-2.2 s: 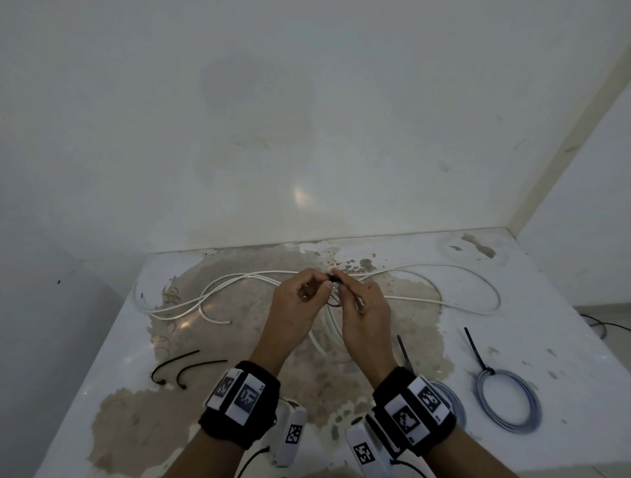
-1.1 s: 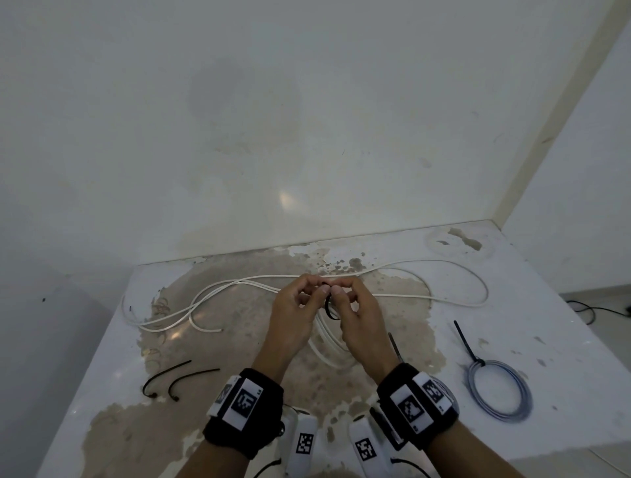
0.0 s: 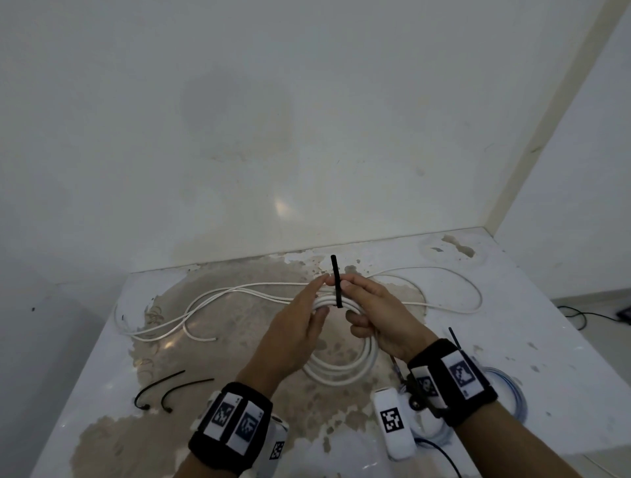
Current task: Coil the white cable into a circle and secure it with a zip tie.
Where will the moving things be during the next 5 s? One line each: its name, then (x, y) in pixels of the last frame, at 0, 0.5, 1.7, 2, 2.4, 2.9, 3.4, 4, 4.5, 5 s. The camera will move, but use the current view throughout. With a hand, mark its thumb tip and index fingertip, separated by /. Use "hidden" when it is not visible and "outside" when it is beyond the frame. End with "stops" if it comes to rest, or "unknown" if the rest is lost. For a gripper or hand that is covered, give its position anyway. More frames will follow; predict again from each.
white cable: (339, 342) (332, 335) (331, 330) (334, 332) (328, 333) (326, 347) (330, 352) (336, 344) (359, 305) (361, 308)
black zip tie: (337, 282) (333, 274) (332, 271) (336, 275) (324, 270) (329, 282) (329, 278) (330, 272) (338, 299) (352, 331)
left hand: (328, 307)/(331, 278) (322, 295)/(331, 275) (316, 292)/(325, 284) (323, 292)/(332, 285) (322, 291)/(329, 280) (326, 278)/(333, 275) (329, 272)/(335, 278) (325, 260)/(333, 264) (330, 281)/(342, 317) (346, 325)/(338, 349)
right hand: (344, 283)/(327, 283) (338, 290)/(326, 282) (351, 283)/(347, 292) (349, 281)/(336, 279) (332, 284)/(322, 275) (332, 292)/(325, 285) (335, 296)/(327, 297) (336, 281)/(331, 289) (352, 300)/(349, 294) (348, 334)/(346, 334)

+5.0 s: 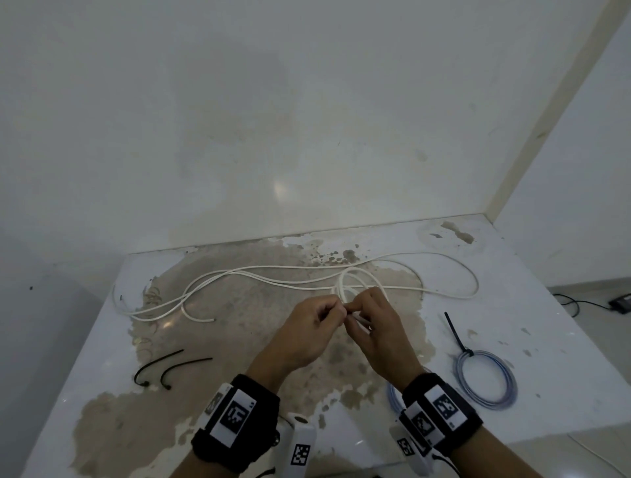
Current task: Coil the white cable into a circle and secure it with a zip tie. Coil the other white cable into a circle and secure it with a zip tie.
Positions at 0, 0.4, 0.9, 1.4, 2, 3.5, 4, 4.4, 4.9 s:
white cable: (359, 290) (339, 317) (338, 401) (341, 399) (337, 404) (332, 386) stops
black zip tie: (349, 312) (324, 365) (321, 453) (328, 456) (333, 461) hidden hidden hidden hidden
white cable: (294, 283) (294, 283) (294, 283) (294, 283) (294, 283) (292, 278) (297, 267) (277, 203) (250, 262)
left hand: (343, 306)/(335, 329) (302, 316)/(325, 346) (310, 365)/(324, 389) (325, 373)/(329, 362) (328, 380)/(327, 377) (184, 303)/(192, 307) (192, 249)/(209, 255) (194, 174)/(222, 185) (204, 175)/(218, 171)
right hand: (345, 316)/(344, 315) (330, 355)/(326, 341) (352, 384)/(354, 361) (352, 383)/(348, 367) (350, 388)/(346, 372) (324, 386)/(317, 378) (307, 349)/(307, 318) (267, 225)/(269, 224) (279, 259)/(279, 263)

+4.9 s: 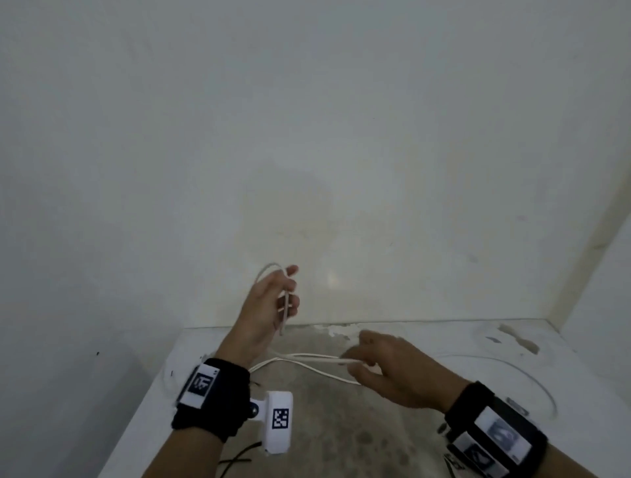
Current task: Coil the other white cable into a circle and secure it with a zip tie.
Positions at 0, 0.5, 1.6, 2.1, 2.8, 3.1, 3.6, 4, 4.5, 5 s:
white cable: (311, 358) (350, 338) (317, 334) (328, 408) (388, 401) (396, 400) (376, 377) (380, 372) (353, 408) (387, 440)
black zip tie: (237, 460) (237, 460) (237, 460) (237, 460) (237, 460) (237, 460) (237, 460) (237, 460) (237, 460) (221, 463)
left hand: (285, 276)/(297, 273) (341, 301)/(364, 321) (273, 286)/(289, 290) (318, 322)/(335, 330) (376, 353)/(385, 372) (380, 355)/(403, 364) (349, 348)/(352, 366) (350, 359)/(363, 368) (310, 396)/(331, 413) outside/(198, 473)
right hand: (347, 363)/(344, 366) (365, 300)/(354, 295) (371, 423)/(358, 394) (378, 462)/(368, 452) (435, 361)/(410, 363) (434, 360)/(412, 354) (417, 368)/(408, 350) (415, 362)/(400, 361) (376, 381)/(370, 401) (410, 407)/(412, 437)

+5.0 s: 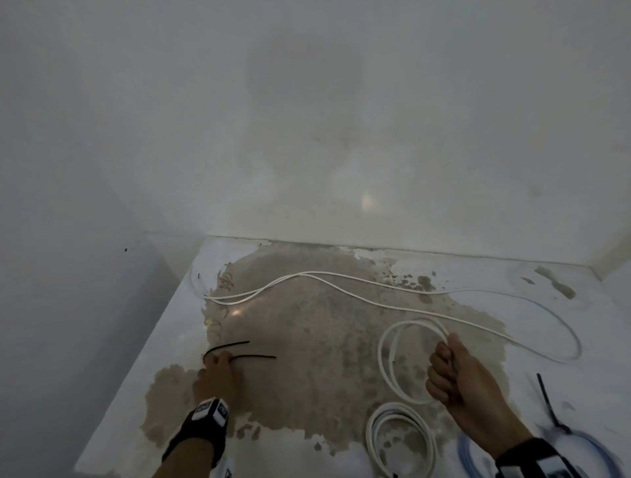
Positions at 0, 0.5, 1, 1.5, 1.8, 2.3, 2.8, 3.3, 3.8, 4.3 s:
white cable: (414, 360) (400, 359) (413, 346) (403, 342) (414, 337) (421, 346) (439, 345) (443, 345) (433, 348) (435, 352)
black zip tie: (248, 357) (316, 307) (375, 317) (371, 298) (380, 302) (395, 308) (377, 289) (456, 364) (455, 347) (467, 337)
left hand: (231, 370)/(227, 362) (317, 331)/(330, 326) (406, 312)/(394, 335) (382, 276)/(384, 314) (395, 281)/(398, 321) (399, 284)/(402, 322) (380, 287)/(372, 290) (410, 355)/(425, 378) (419, 330)/(444, 351) (430, 321)/(437, 329)
right hand: (451, 335)/(450, 363) (432, 326)/(424, 351) (449, 319)/(428, 339) (436, 306)/(417, 329) (454, 308)/(423, 306) (458, 302)/(426, 318) (472, 306)/(475, 341) (465, 323)/(452, 350) (455, 322)/(442, 323) (451, 322)/(444, 307)

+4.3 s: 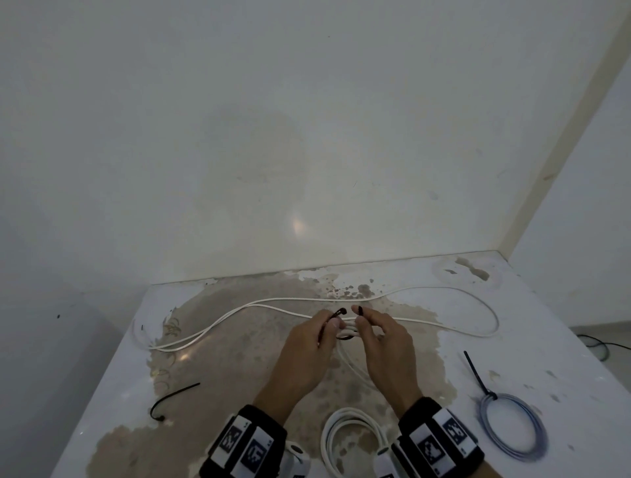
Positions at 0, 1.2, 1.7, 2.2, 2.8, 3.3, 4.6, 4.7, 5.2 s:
white cable: (348, 347) (351, 347) (372, 358) (405, 369) (410, 375) (390, 368) (393, 375) (394, 375) (381, 374)
black zip tie: (344, 323) (350, 324) (368, 332) (395, 334) (405, 339) (395, 323) (382, 308) (382, 308) (368, 305)
left hand: (337, 320)/(345, 326) (348, 313)/(347, 325) (366, 316)/(370, 329) (398, 324)/(402, 328) (398, 317)/(399, 323) (387, 319)/(382, 299) (394, 311)/(398, 308) (391, 310)/(398, 310) (371, 305)/(376, 309)
right hand: (360, 318)/(354, 306) (361, 319)/(352, 302) (378, 322)/(369, 306) (408, 329)/(409, 330) (414, 326)/(404, 329) (410, 327)/(398, 327) (399, 315)/(385, 310) (399, 315)/(385, 309) (384, 315)/(370, 316)

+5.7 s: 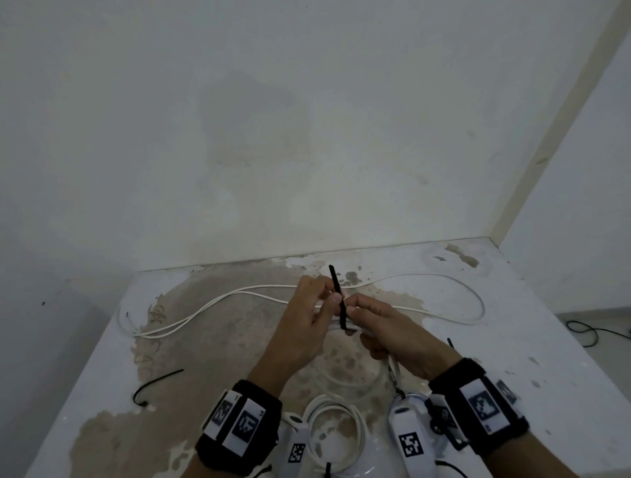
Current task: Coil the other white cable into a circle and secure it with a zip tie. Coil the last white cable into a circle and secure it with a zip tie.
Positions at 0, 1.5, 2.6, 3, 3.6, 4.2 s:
white cable: (353, 360) (270, 414) hidden hidden (258, 425) (258, 425)
black zip tie: (339, 296) (270, 349) (248, 383) stops
white cable: (288, 293) (288, 293) (288, 293) hidden hidden (307, 295)
left hand: (336, 294)/(339, 300) (233, 388)/(245, 404) unknown
right hand: (352, 305)/(344, 318) (298, 367)/(291, 369) unknown

